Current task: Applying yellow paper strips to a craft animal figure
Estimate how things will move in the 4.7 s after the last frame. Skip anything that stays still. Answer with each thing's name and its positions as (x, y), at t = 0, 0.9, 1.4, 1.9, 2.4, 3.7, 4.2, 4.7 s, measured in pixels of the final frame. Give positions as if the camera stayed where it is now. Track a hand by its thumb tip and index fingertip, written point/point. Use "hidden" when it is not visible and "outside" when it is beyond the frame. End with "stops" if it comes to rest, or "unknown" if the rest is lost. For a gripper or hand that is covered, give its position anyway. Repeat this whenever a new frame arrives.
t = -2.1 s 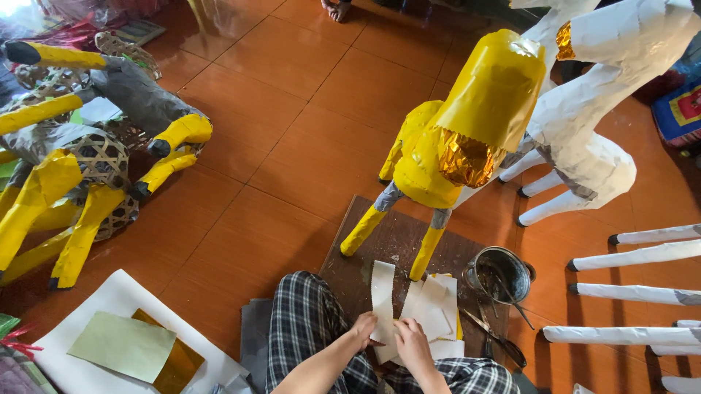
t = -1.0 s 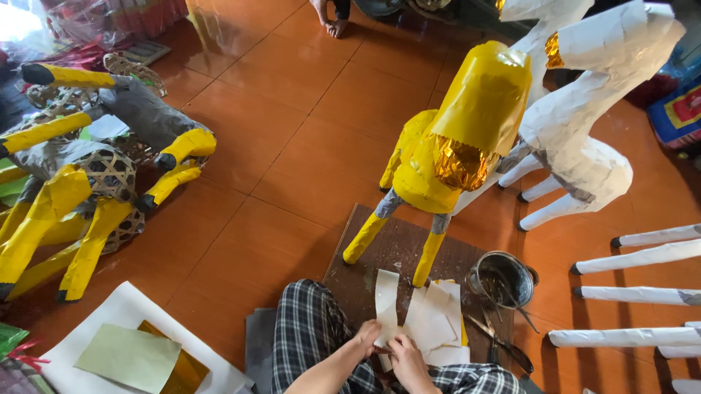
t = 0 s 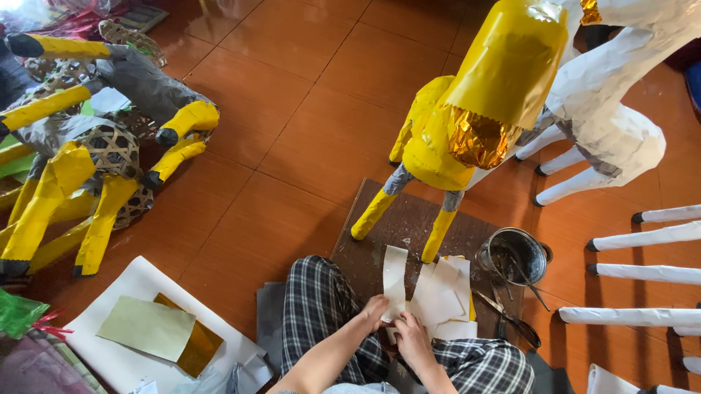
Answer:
yellow paper strip with white backing: (394, 282) (395, 285) (396, 282) (396, 276) (405, 272) (390, 209) (506, 132) (496, 114)
left hand: (388, 302)/(395, 300) (388, 303)/(394, 304) (390, 302)/(394, 305) (385, 285)/(399, 301) (384, 288)/(385, 281) (318, 202)/(315, 196) (406, 100)/(413, 101) (428, 66)/(434, 91)
right hand: (401, 334)/(393, 324) (400, 326)/(399, 323) (404, 324)/(400, 321) (409, 306)/(407, 302) (419, 284)/(417, 280) (466, 220)/(458, 220) (603, 149)/(600, 162) (559, 131)/(552, 134)

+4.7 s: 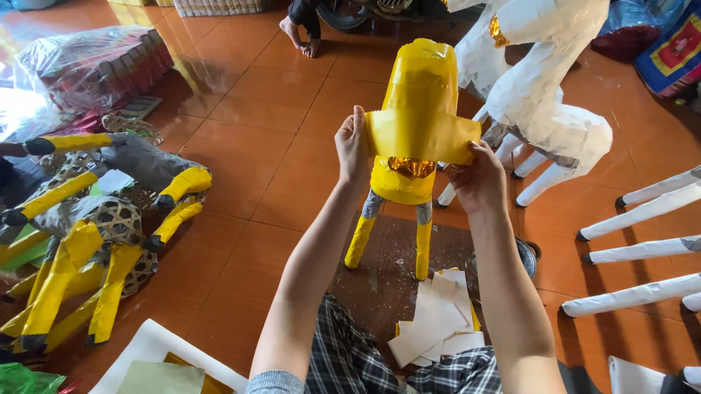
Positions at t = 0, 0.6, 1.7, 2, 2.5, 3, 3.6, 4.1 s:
yellow paper strip with white backing: (422, 137) (417, 140) (413, 140) (411, 143) (412, 147) (421, 147) (426, 153) (424, 154)
left hand: (358, 110)/(369, 128) (362, 114)/(375, 131) (382, 111)/(392, 114) (402, 121)/(402, 118) (406, 129)/(400, 131) (376, 139)/(387, 129) (393, 132)/(413, 133) (383, 134)/(402, 121)
right hand: (474, 141)/(470, 145) (463, 134)/(449, 135) (447, 136)/(439, 144) (440, 136)/(436, 137) (436, 137)/(433, 133) (462, 155)/(468, 136) (469, 156)/(464, 130) (472, 152)/(455, 135)

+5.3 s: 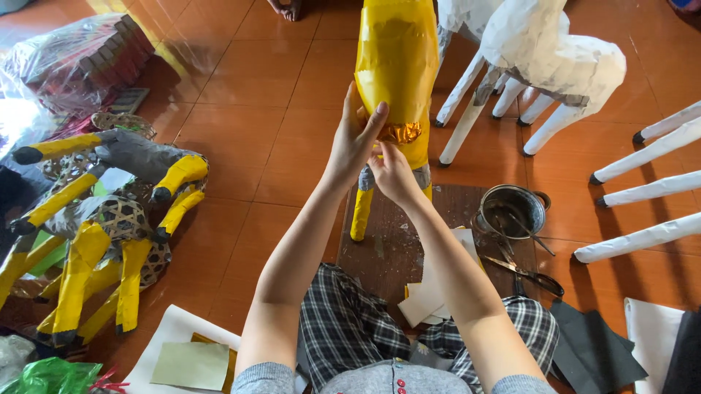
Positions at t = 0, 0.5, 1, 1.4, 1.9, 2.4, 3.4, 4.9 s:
left hand: (391, 99)/(360, 75) (390, 104)/(355, 79) (395, 105)/(361, 80) (383, 113)/(353, 85) (396, 133)/(391, 119) (392, 133)/(396, 136) (385, 138)/(371, 114) (387, 156)/(389, 147)
right hand: (373, 154)/(367, 139) (397, 141)/(388, 147) (395, 137)/(390, 142) (390, 152)/(389, 155) (400, 146)/(397, 149) (392, 142)/(392, 147) (397, 155)/(393, 137) (391, 147)/(394, 151)

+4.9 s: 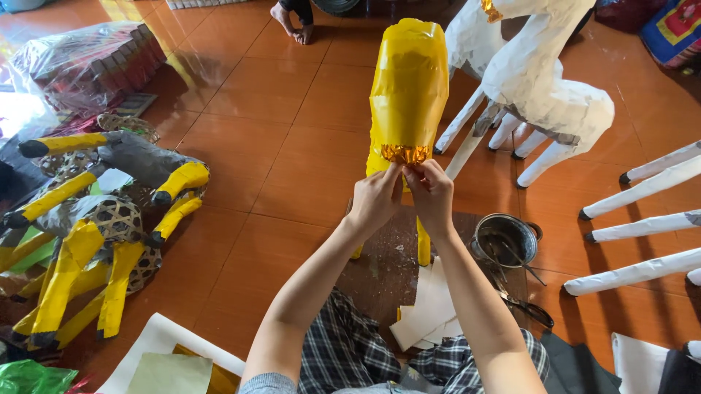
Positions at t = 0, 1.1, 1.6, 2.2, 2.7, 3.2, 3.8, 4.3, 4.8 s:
left hand: (401, 175)/(404, 167) (374, 127)/(380, 111) (389, 133)/(387, 122) (385, 134)/(379, 120) (387, 129)/(386, 123) (373, 122)/(376, 112) (404, 115)/(383, 111) (392, 110)/(374, 102) (377, 107)/(384, 101)
right hand: (406, 167)/(407, 171) (446, 139)/(451, 121) (432, 136)/(446, 117) (433, 134)/(439, 112) (437, 137)/(417, 127) (421, 142)/(409, 134) (386, 161)/(380, 142) (397, 170)/(387, 156) (457, 148)/(440, 127)

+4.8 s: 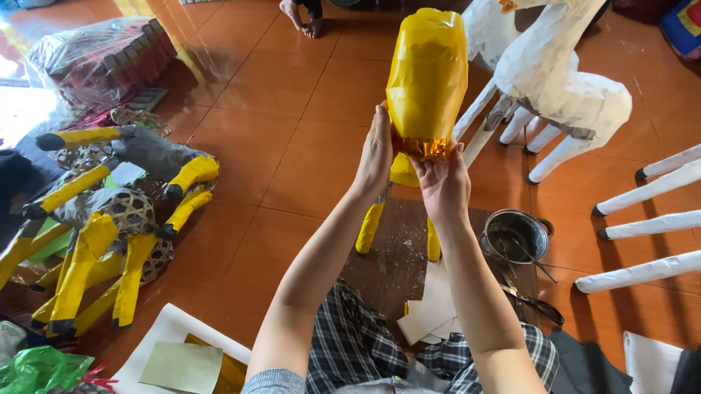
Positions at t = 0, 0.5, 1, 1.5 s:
left hand: (380, 101)/(387, 95) (371, 95)/(381, 95) (390, 196)/(396, 210) (444, 170)/(437, 179)
right hand: (461, 142)/(444, 121) (460, 148)/(427, 135) (499, 259)/(487, 254) (528, 307)/(514, 294)

